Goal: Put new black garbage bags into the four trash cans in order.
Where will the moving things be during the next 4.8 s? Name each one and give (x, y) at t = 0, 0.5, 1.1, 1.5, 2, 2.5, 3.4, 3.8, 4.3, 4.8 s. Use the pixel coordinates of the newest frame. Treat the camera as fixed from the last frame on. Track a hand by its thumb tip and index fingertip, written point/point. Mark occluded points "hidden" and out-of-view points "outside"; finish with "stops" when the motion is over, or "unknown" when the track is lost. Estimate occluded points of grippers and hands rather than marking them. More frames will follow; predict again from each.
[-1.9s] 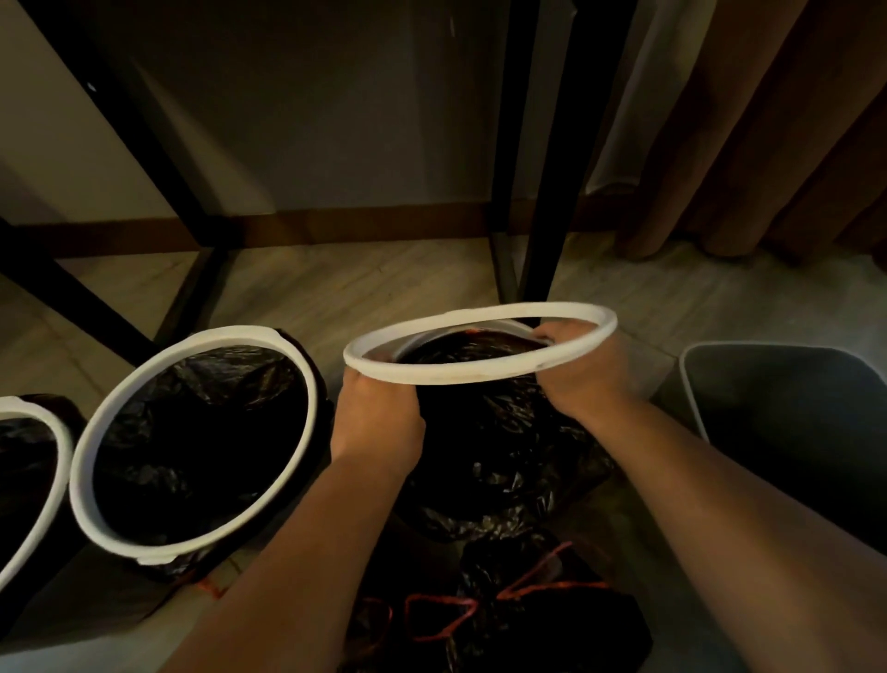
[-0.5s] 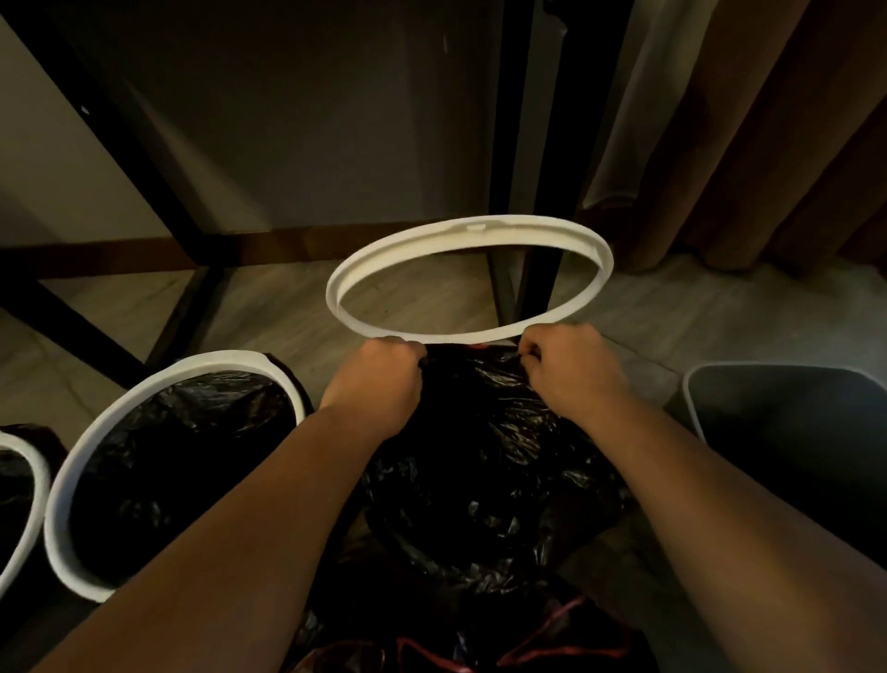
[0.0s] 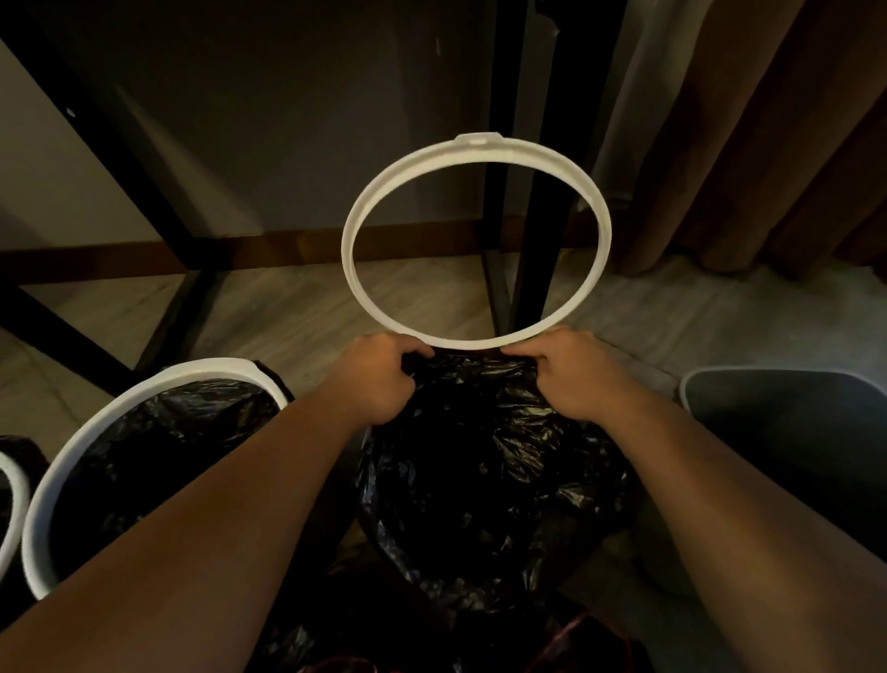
white hinged trash can ring: (477, 243) (482, 252) (482, 252) (482, 252) (482, 252) (445, 385) (461, 248) (464, 233) stops
black garbage bag: (485, 472) (485, 470) (480, 478) (485, 480) (483, 476) (467, 471) (462, 468) (462, 470) (467, 467) (472, 472)
left hand: (393, 372)/(429, 353) (392, 370)/(425, 365) (394, 374)/(397, 364) (345, 448)/(371, 436) (369, 480)/(388, 459) (406, 412)/(411, 391) (409, 346)/(414, 355) (415, 353)/(419, 351) (390, 359)/(392, 361) (360, 471)/(337, 451)
right hand: (544, 361)/(503, 344) (532, 361)/(526, 354) (536, 363)/(535, 367) (587, 417)/(570, 423) (582, 442)/(568, 430) (535, 368)/(536, 368) (533, 385)/(508, 338) (529, 385)/(505, 337) (532, 386)/(506, 339) (555, 380)/(557, 385)

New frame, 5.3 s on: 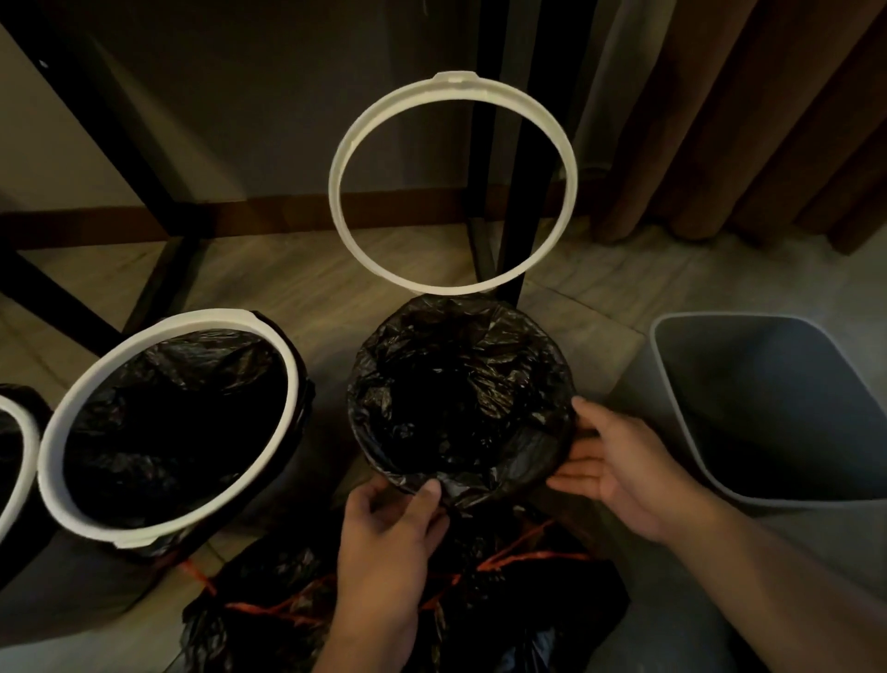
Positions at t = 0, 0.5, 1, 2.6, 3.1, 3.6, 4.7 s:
white hinged trash can ring: (453, 185) (453, 185) (455, 343) (462, 391) stops
black garbage bag: (460, 400) (461, 399) (461, 404) (466, 398) (474, 399) (481, 400) (453, 392)
left hand: (432, 481)/(399, 476) (433, 485)/(410, 491) (440, 482)/(416, 490) (463, 470)/(350, 359) (451, 467)/(348, 371) (458, 474)/(356, 364) (457, 458)/(359, 359)
right hand: (568, 413)/(551, 425) (575, 81)/(574, 51) (523, 340)/(520, 344) (433, 452)/(416, 407) unknown

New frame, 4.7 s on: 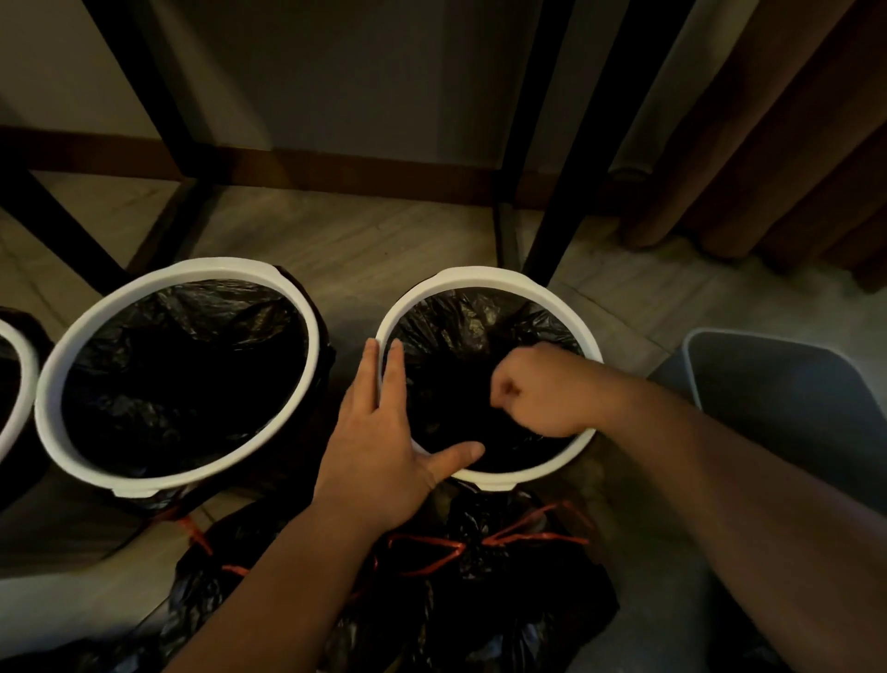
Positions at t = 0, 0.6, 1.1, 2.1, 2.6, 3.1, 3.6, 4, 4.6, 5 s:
black garbage bag: (482, 379) (482, 410) stops
left hand: (483, 447)/(390, 331) (439, 417)/(377, 343) (463, 396)/(393, 332) outside outside unknown
right hand: (500, 397)/(493, 405) (589, 381)/(578, 376) (590, 372)/(586, 374) outside outside unknown

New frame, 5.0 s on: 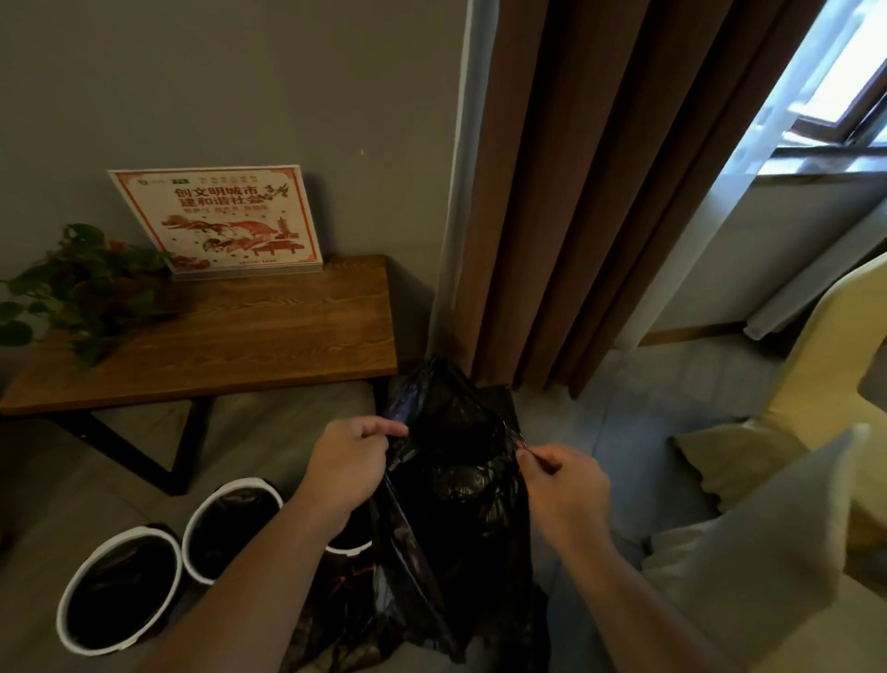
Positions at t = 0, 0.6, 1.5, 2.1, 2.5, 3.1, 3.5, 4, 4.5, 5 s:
black garbage bag: (455, 500) (528, 457) (471, 434) (489, 457) (488, 489) (497, 511) (503, 505) (505, 496) (505, 528) (486, 525)
left hand: (382, 437)/(409, 430) (437, 404)/(454, 391) (376, 431)/(396, 401) (365, 444)/(373, 428) (400, 458)/(383, 471) (407, 497)/(401, 491) (401, 500)/(408, 485) (434, 487)/(433, 499) (394, 526)/(411, 498) (407, 490)/(411, 485)
right hand: (523, 451)/(517, 472) (625, 481)/(638, 474) (577, 374)/(555, 349) (603, 450)/(577, 416) (595, 475)/(601, 492) (587, 487)/(584, 471) (599, 501)/(584, 485) (592, 494)/(589, 502) (593, 536)/(581, 478) (564, 518)/(557, 512)

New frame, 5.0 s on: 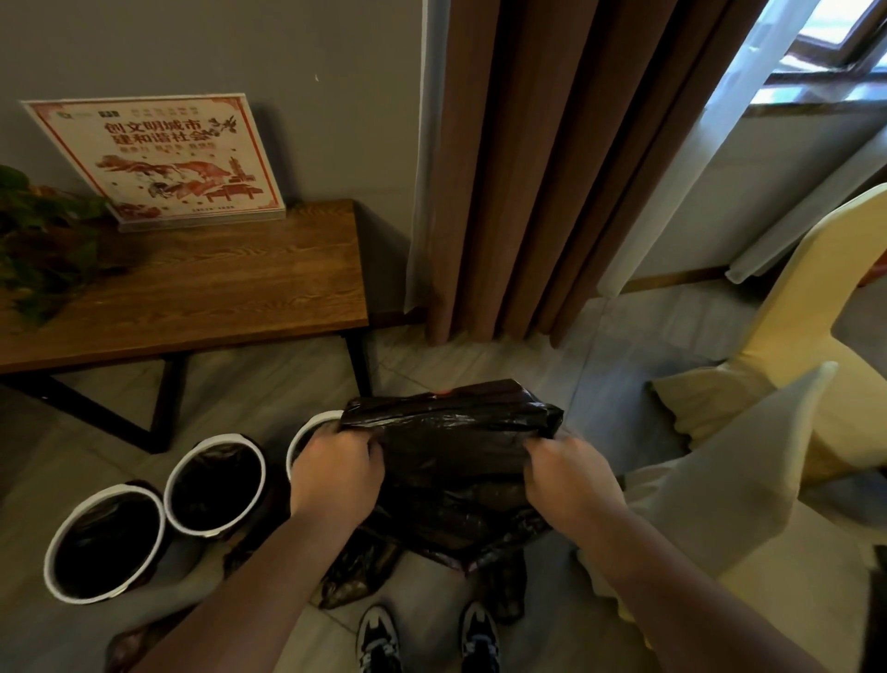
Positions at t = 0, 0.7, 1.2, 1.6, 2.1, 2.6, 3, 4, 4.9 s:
black garbage bag: (450, 472) (416, 485) (435, 470) (462, 448) (460, 463) (461, 454) (458, 461) (455, 461) (456, 453)
left hand: (369, 441)/(374, 436) (328, 475)/(342, 432) (362, 457)/(365, 425) (408, 451)/(413, 412) (418, 466)/(417, 436) (433, 460)/(435, 433) (439, 461)/(443, 429) (420, 457)/(420, 439) (427, 459)/(418, 437)
right hand: (528, 462)/(522, 457) (503, 484)/(495, 441) (504, 462)/(500, 456) (516, 443)/(510, 443) (500, 458)/(499, 434) (483, 453)/(487, 432) (467, 464)/(463, 450) (494, 443)/(488, 441) (496, 439)/(506, 435)

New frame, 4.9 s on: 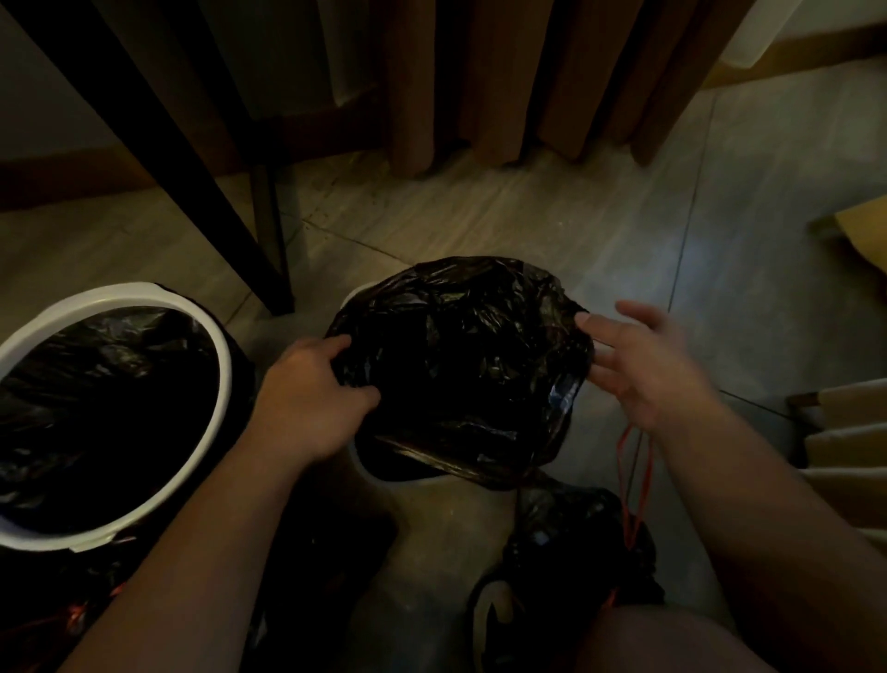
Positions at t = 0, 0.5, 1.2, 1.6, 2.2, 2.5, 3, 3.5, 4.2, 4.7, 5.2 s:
black garbage bag: (460, 372) (451, 368) (453, 388) (448, 401) (453, 390) (460, 383) (458, 381) (463, 383) (463, 389) stops
left hand: (375, 395)/(351, 338) (373, 383)/(326, 315) (357, 472)/(311, 391) (370, 497)/(317, 399) (331, 377)/(336, 360) (366, 343)/(363, 317) (366, 294)/(372, 281) (380, 280)/(381, 297) (373, 288)/(378, 301) (371, 300)/(372, 308) (345, 285)/(353, 307)
right hand: (573, 325)/(595, 316) (549, 357)/(546, 328) (577, 410)/(578, 402) (565, 413)/(561, 422) (560, 329)/(563, 306) (533, 293)/(531, 292) (514, 267)/(508, 272) (519, 269)/(514, 270) (514, 290)/(497, 299) (530, 294)/(521, 310) (546, 290)/(539, 312)

